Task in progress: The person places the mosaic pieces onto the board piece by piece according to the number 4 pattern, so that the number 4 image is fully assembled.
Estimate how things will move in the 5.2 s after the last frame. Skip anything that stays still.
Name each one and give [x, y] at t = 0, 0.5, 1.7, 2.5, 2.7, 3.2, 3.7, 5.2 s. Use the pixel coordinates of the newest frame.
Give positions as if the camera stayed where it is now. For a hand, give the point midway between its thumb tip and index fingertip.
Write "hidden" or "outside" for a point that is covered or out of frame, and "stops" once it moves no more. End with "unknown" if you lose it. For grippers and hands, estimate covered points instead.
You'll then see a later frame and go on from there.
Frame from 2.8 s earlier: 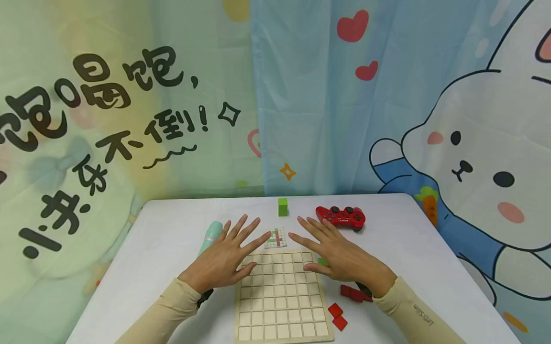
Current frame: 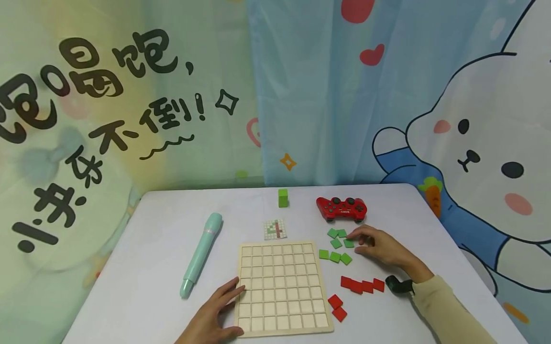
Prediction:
green square tile: [349, 244] [349, 244] [288, 246] stops
green square tile: [341, 233] [341, 233] [341, 233] [341, 233] [341, 233] [341, 233] [341, 233] [352, 234]
right hand: [355, 241] [353, 242] [292, 243] [292, 246] [293, 246] [298, 241] [348, 227] [355, 233]

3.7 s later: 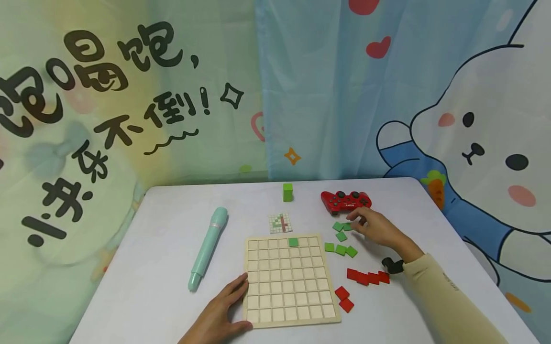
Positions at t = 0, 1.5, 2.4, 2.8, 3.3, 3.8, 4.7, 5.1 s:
green square tile: [347, 226] [357, 228] [303, 224] [284, 242] [283, 250] stops
right hand: [353, 221] [360, 227] [309, 224] [290, 238] [288, 248] [291, 250] [315, 228] [344, 224]

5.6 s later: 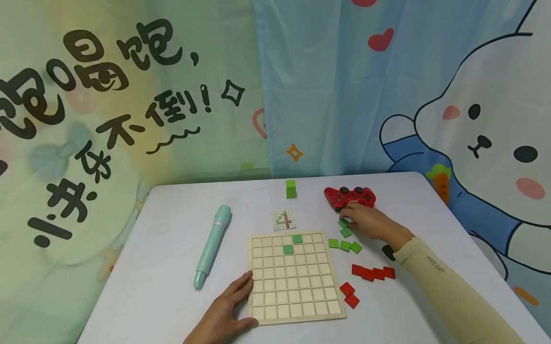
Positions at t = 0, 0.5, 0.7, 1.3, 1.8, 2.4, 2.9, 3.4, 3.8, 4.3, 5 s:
green square tile: [343, 223] [351, 221] [349, 222] [320, 229] [296, 234] [281, 243] [276, 251] [276, 253] [279, 253] [285, 249] [327, 228]
right hand: [348, 224] [356, 221] [354, 221] [326, 228] [304, 233] [290, 243] [285, 250] [285, 251] [287, 251] [293, 249] [332, 229]

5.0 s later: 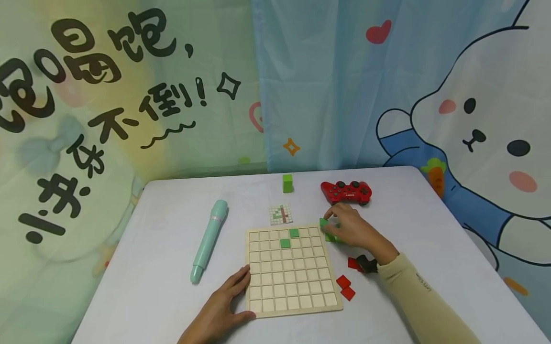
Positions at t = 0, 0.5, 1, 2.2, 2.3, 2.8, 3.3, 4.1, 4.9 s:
lime green square tile: [330, 237] [330, 237] [330, 237] [328, 230] [324, 229] [290, 237] [274, 251] stops
right hand: [329, 223] [339, 223] [336, 220] [334, 229] [330, 227] [296, 236] [282, 249] [282, 252] [299, 238]

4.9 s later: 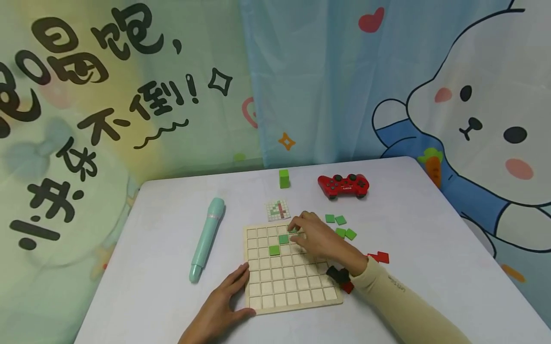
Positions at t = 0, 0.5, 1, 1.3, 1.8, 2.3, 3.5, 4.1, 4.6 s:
lime green square tile: [350, 234] [350, 234] [350, 234] [351, 235] [352, 232] [325, 234] [264, 261] stops
right hand: [297, 233] [348, 227] [353, 232] [357, 235] [358, 232] [333, 234] [273, 258] stops

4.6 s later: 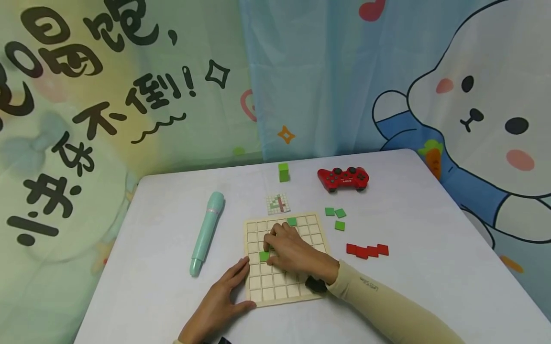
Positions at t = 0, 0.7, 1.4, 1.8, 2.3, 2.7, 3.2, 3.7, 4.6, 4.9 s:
green square tile: [340, 213] [340, 213] [340, 214] [341, 214] [332, 213] [309, 219] [287, 232] [271, 250] [265, 266] [265, 267]
right hand: [273, 253] [345, 207] [346, 213] [347, 214] [338, 214] [318, 220] [296, 232] [280, 251] [274, 264] [274, 264]

